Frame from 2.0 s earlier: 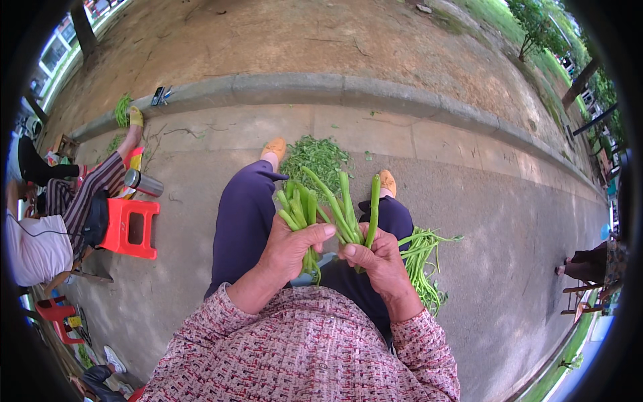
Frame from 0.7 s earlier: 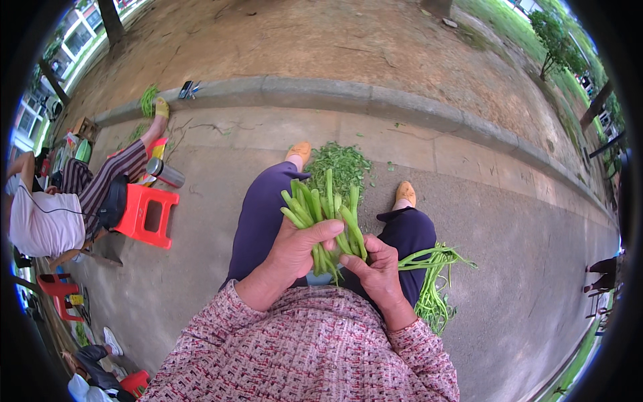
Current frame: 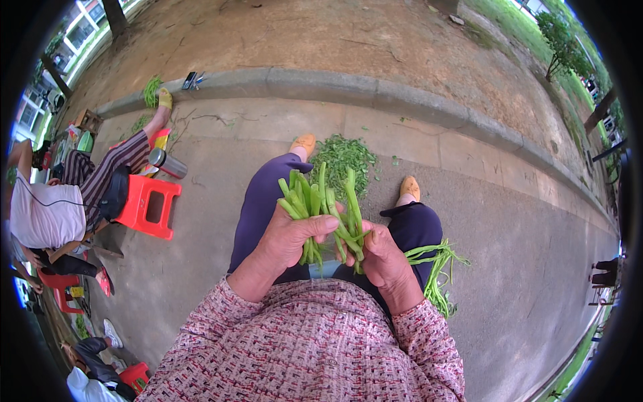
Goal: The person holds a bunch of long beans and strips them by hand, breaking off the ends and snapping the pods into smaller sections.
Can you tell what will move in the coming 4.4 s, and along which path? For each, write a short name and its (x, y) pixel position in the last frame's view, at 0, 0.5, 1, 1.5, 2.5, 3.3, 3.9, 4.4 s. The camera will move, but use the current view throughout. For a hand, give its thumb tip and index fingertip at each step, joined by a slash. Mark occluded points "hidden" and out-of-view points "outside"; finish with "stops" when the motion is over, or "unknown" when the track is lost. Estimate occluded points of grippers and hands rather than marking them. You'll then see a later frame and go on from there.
bunch of long green beans: (320, 221) (301, 211) (296, 209) (283, 215) (271, 239) (273, 244) (280, 247) (270, 264)
left hand: (336, 220)/(335, 206) (320, 217)/(321, 204) (312, 214)/(312, 202) (301, 218)/(298, 195) (282, 234)/(285, 206) (283, 237)/(290, 219) (293, 246)/(294, 226) (296, 251)/(304, 233)
right hand: (368, 238)/(339, 230) (340, 225)/(332, 213) (313, 222)/(312, 208) (298, 227)/(301, 201) (280, 214)/(281, 211) (285, 221)/(290, 215) (250, 197)/(248, 181) (232, 250)/(236, 216)

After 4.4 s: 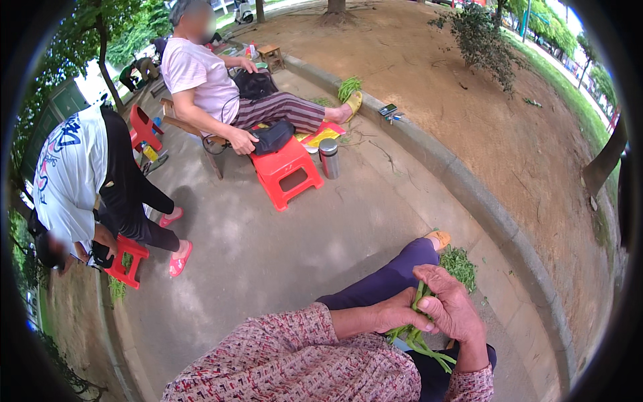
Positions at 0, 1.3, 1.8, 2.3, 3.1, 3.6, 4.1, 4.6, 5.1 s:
bunch of long green beans: (414, 322) (342, 260) (334, 258) (343, 264) (350, 265) (332, 262) (328, 261) (340, 264) (344, 264)
left hand: (432, 325)/(441, 316) (304, 199)/(312, 198) (288, 194)/(292, 198) (289, 195)/(293, 199) (287, 197)/(299, 194) (278, 197)/(289, 194) (277, 200)/(288, 196) (277, 200)/(290, 196) (307, 204)/(313, 205)
right hand: (423, 301)/(420, 274) (453, 318)/(451, 313) (427, 316)/(430, 309) (427, 294)/(426, 295) (449, 304)/(449, 301) (477, 300)/(475, 299) (442, 292)/(445, 281) (422, 293)/(423, 291) (441, 291)/(436, 294)

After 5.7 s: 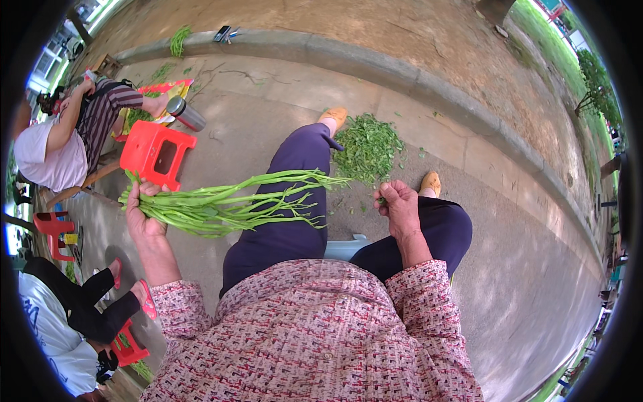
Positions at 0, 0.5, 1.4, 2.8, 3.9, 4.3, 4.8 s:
left hand: (135, 184)/(141, 180) (135, 183)/(141, 180) (138, 181)/(144, 185) (143, 180)/(150, 182) (161, 172)/(169, 174) (167, 173)/(173, 172) (168, 172)/(172, 172)
right hand: (382, 183)/(380, 190) (323, 185)/(328, 179) (342, 178)/(346, 178) (245, 206)/(254, 205) (267, 215)/(264, 218) (262, 221)/(251, 209) (270, 218)/(262, 208)

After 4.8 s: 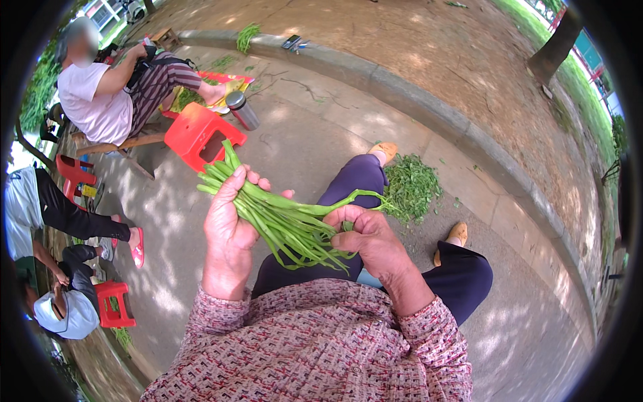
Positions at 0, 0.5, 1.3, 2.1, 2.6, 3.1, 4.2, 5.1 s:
bunch of long green beans: (278, 219) (280, 219) (282, 219) (274, 211) (261, 187) (306, 152) (282, 166) (240, 146)
left hand: (241, 168)/(244, 169) (241, 168)/(245, 169) (242, 170)/(246, 173) (206, 159)/(212, 160) (195, 123)/(197, 129) (239, 73)/(252, 68) (223, 109)/(223, 120) (207, 110)/(208, 120)
right hand: (332, 238)/(326, 227) (332, 242)/(334, 232) (340, 227)/(339, 224) (459, 193)/(477, 180) (384, 241)/(385, 237) (393, 234)/(397, 225) (391, 253)/(396, 245) (394, 253)/(399, 243)

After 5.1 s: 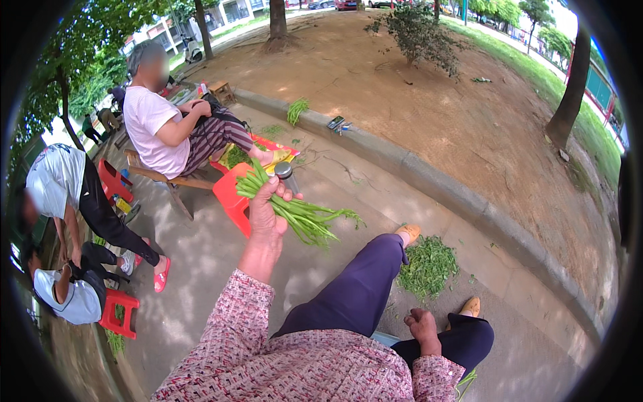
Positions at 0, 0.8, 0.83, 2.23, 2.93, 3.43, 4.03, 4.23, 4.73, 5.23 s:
bunch of long green beans: (294, 212) (350, 235) (350, 238) (372, 274) (379, 228) (405, 247) (389, 271) (386, 272) (395, 273) (394, 276)
left hand: (273, 179)/(273, 187) (368, 252)/(364, 236) (370, 256)/(367, 240) (383, 284)/(389, 272) (394, 219)/(391, 213) (383, 231)/(403, 215) (398, 253)/(398, 244) (396, 253)/(398, 244) (409, 277)/(414, 246) (408, 291)/(414, 259)
right hand: (407, 320)/(412, 312) (391, 275)/(395, 255) (389, 271)/(393, 250) (425, 290)/(424, 276) (379, 279)/(426, 212) (395, 271)/(400, 254) (376, 289)/(374, 276) (395, 284)/(409, 261) (405, 263)/(413, 257) (405, 269)/(409, 264)

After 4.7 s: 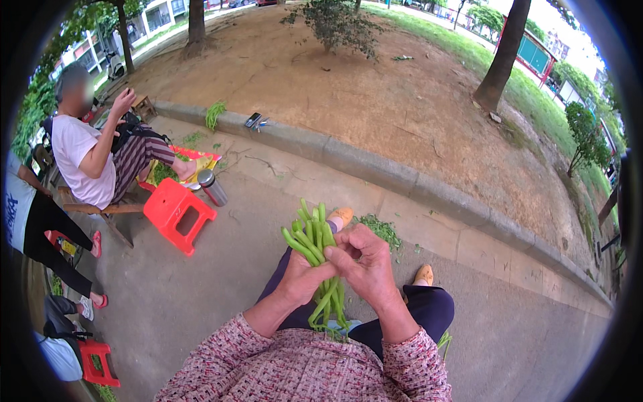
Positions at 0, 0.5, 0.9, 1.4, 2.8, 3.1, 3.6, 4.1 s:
bunch of long green beans: (323, 263) (323, 266) (318, 270) (284, 236) (292, 253) (297, 255) (264, 240) (256, 245)
left hand: (339, 264)/(338, 231) (342, 279)/(341, 244) (328, 261)/(326, 248) (270, 201)/(269, 199) (265, 207)/(270, 208) (277, 214)/(281, 215) (207, 191)/(207, 198) (201, 196)/(201, 205)
right hand: (330, 251)/(337, 244) (331, 257)/(334, 252) (351, 259)/(355, 237) (368, 275)/(373, 261) (356, 290)/(356, 284) (334, 277)/(334, 273) (398, 265)/(406, 261) (372, 287)/(393, 263)

